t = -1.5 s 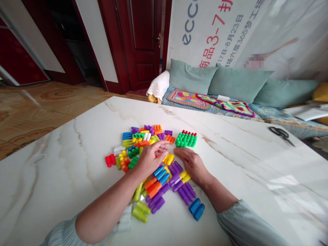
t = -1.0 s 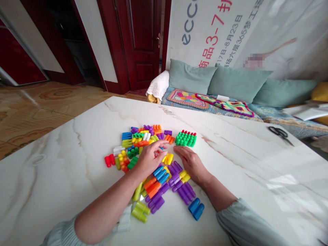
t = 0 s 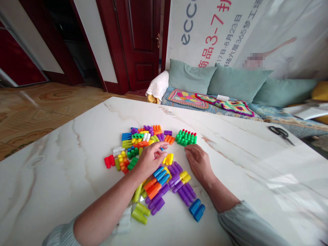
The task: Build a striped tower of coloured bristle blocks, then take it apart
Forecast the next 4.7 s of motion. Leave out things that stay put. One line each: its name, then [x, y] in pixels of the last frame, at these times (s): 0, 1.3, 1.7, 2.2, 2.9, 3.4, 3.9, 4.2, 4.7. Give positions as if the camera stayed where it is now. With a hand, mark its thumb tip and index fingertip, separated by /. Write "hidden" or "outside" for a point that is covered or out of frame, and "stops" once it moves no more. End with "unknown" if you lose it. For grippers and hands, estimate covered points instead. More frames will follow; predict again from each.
green bristle block: [132, 152] [132, 152] [132, 150] [134, 148] [162, 157] [171, 163] [193, 145] [193, 144] [194, 142]
small blue bristle block: hidden hidden [127, 150] [130, 148] [158, 154] [166, 163] [167, 160] stops
left hand: [166, 154]/[169, 144] [165, 151]/[168, 146] [133, 154]/[135, 142] [132, 152]/[136, 144] [163, 156]/[163, 153] [175, 171]/[173, 161] [167, 165]/[171, 160] stops
right hand: [189, 151]/[185, 151] [183, 154]/[179, 153] [182, 155]/[179, 155] [182, 154]/[179, 155] [178, 161]/[175, 151] [178, 167]/[174, 160] [196, 151]/[198, 150] [196, 148]/[198, 149] [193, 150]/[191, 147]

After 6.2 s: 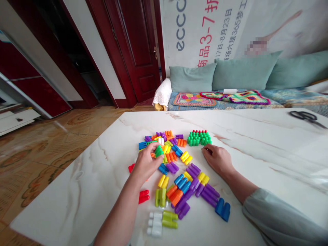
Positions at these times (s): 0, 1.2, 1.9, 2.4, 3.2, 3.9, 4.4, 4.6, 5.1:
green bristle block: [159, 151] [199, 144] [194, 145] stops
green bristle block: [153, 143] [153, 143] [153, 143] [153, 143] [152, 145] [194, 156] [206, 146] [205, 145] [204, 144]
left hand: [162, 156]/[161, 146] [186, 165]/[187, 159] [164, 150]/[168, 147] [154, 153]/[154, 137] [155, 153]/[154, 149] [189, 167]/[190, 160] stops
right hand: [204, 149]/[204, 151] [203, 152]/[200, 147] [199, 156]/[195, 156] [197, 157]/[193, 152] [197, 157]/[194, 155] [197, 161]/[194, 154] [210, 148]/[208, 146] [209, 150]/[208, 145] [208, 156]/[203, 153]

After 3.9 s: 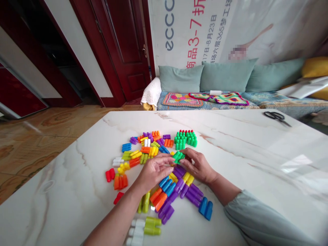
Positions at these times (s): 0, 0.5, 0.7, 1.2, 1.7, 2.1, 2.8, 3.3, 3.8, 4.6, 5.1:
green bristle block: [178, 157] [191, 145] [191, 145] stops
small green bristle block: hidden hidden hidden hidden hidden hidden hidden [146, 156] [143, 155] [175, 166] [175, 166]
left hand: [173, 168]/[174, 161] [174, 167]/[176, 160] [174, 167]/[176, 160] [173, 167]/[176, 160] [173, 167]/[175, 160] [172, 167]/[175, 160] [146, 155]/[150, 150] [147, 158]/[149, 154] [144, 155]/[148, 150] [170, 170]/[175, 176] [168, 170]/[174, 176]
right hand: [182, 162]/[179, 154] [195, 148]/[193, 145] [194, 149]/[193, 145] [193, 155]/[189, 153] [192, 156]/[187, 149] [193, 155]/[187, 149] [192, 154]/[188, 153] [192, 155]/[188, 154] [192, 154]/[188, 153] [180, 171]/[174, 165] [180, 170]/[174, 165]

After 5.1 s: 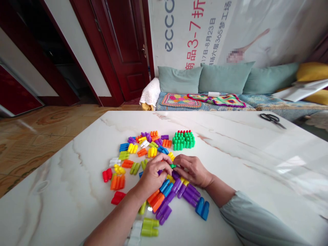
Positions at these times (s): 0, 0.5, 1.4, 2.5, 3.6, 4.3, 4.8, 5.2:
small green bristle block: [173, 166] [187, 151] [185, 147] [182, 151] stops
left hand: [165, 170]/[171, 176] [166, 168]/[172, 173] [167, 168]/[172, 172] [139, 162]/[142, 158] [163, 209]/[168, 200] [156, 198]/[163, 190] [143, 186]/[141, 174] [144, 183]/[142, 166]
right hand: [177, 170]/[172, 166] [191, 151]/[189, 149] [187, 155]/[185, 154] [194, 169]/[192, 171] [195, 170]/[192, 170] [194, 170]/[192, 170] [192, 168]/[190, 163] [186, 170]/[188, 157]

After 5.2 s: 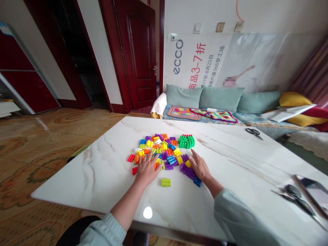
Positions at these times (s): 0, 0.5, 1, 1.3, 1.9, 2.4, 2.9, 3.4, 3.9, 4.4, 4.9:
orange bristle block: [174, 143] [174, 143] [174, 143] [174, 143] [174, 143] [174, 143] [171, 144] [167, 144] [188, 151] [184, 150] [183, 148]
left hand: [160, 164]/[158, 155] [158, 164]/[160, 156] [166, 163]/[165, 159] [166, 164]/[166, 160] [168, 166]/[169, 162] [163, 163]/[167, 162] stops
right hand: [188, 158]/[190, 151] [176, 165]/[179, 159] [179, 165]/[178, 162] [175, 165]/[176, 160] [175, 167]/[175, 163] [178, 165]/[178, 163] [171, 149]/[163, 147] [168, 148]/[165, 142] [188, 152]/[188, 150] [185, 151]/[184, 150] [183, 149]/[183, 150]

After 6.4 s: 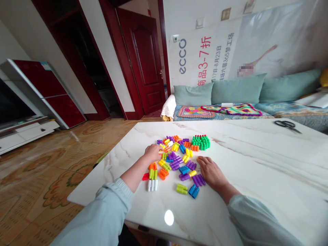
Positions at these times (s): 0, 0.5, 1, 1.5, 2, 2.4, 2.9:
orange bristle block: [153, 166] [153, 166] [154, 167] [175, 156] [199, 162] stops
left hand: [159, 155]/[163, 151] [159, 156]/[162, 151] [152, 169]/[157, 168] [180, 158]/[178, 153] [197, 165]/[198, 160] [177, 170]/[182, 170] [175, 170]/[181, 168]
right hand: [201, 166]/[196, 159] [201, 165]/[196, 159] [201, 165]/[196, 160] [198, 167]/[197, 155] [203, 166]/[200, 160] [202, 165]/[200, 163] [206, 164]/[205, 165]

